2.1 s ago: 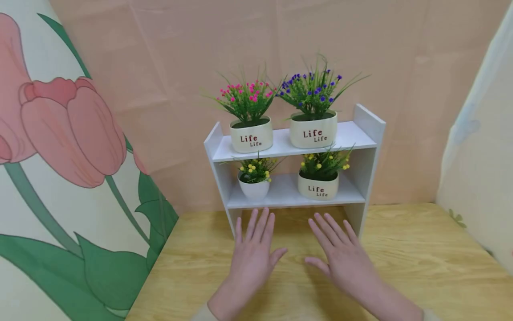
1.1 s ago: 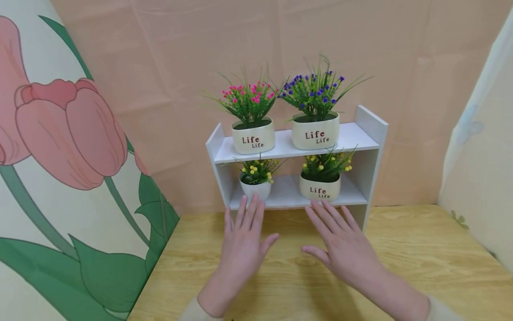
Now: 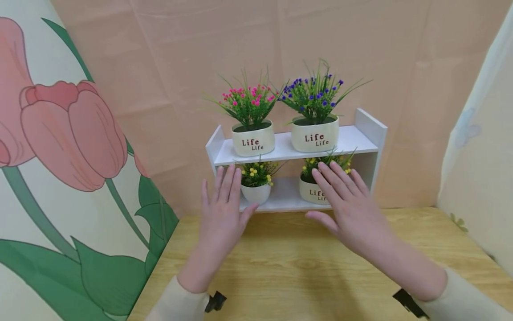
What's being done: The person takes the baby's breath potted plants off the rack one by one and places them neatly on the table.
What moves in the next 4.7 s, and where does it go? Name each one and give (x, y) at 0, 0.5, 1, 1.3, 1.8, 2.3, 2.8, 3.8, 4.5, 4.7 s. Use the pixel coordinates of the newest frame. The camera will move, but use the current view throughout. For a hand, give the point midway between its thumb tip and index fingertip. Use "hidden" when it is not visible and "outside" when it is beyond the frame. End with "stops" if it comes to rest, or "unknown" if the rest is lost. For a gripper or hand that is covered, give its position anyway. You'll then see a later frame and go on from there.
left hand: (258, 188) (249, 172) stops
right hand: (320, 192) (326, 166) (334, 152) (338, 143) (342, 129) (343, 122) (331, 114) (322, 124) (329, 122) (332, 120)

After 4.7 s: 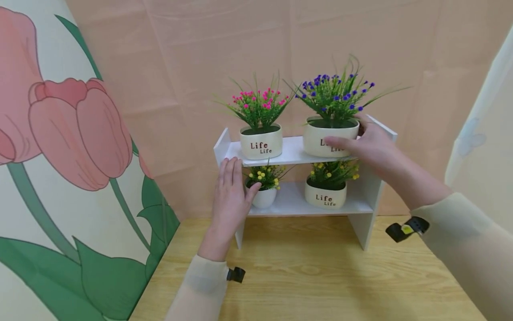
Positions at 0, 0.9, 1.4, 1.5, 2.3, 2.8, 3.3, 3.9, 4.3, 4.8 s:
purple flower plant in cream pot: (332, 122) (339, 142) (342, 160) (343, 165) (349, 201) (357, 217) (374, 232) (391, 240) (401, 248) (409, 251)
right hand: (342, 125) (351, 144) (354, 162) (356, 169) (366, 199) (372, 219) (388, 234) (406, 238) (415, 246) (426, 249)

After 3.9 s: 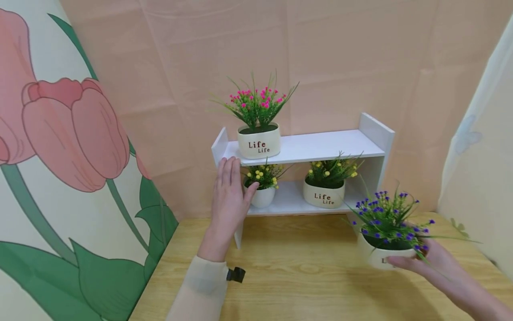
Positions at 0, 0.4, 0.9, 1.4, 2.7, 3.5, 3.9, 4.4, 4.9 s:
purple flower plant in cream pot: (389, 238) (400, 246) (413, 250) (414, 247) (412, 248) (409, 252) stops
right hand: (404, 235) (413, 244) (424, 246) (422, 247) (426, 250) (446, 251) (456, 249) (457, 237) (446, 223)

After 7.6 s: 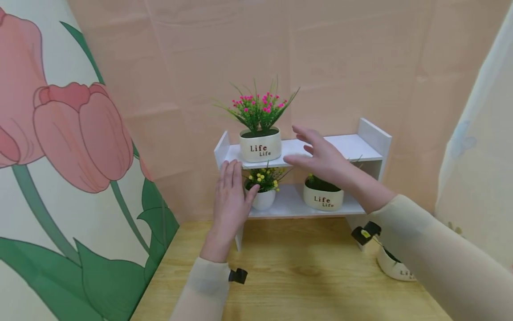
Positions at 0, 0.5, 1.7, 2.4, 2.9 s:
right hand: (298, 141) (287, 136) (274, 132) stops

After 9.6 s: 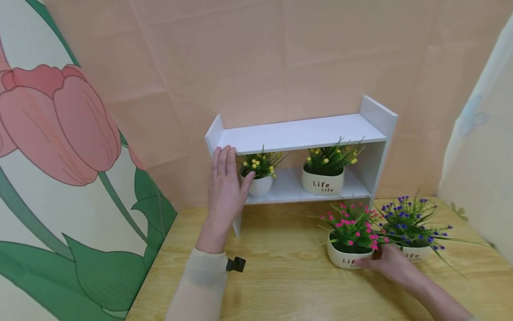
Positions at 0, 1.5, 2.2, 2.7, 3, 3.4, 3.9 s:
right hand: (370, 254) (398, 251) (394, 225) (379, 189) (373, 167) (365, 152) (358, 149)

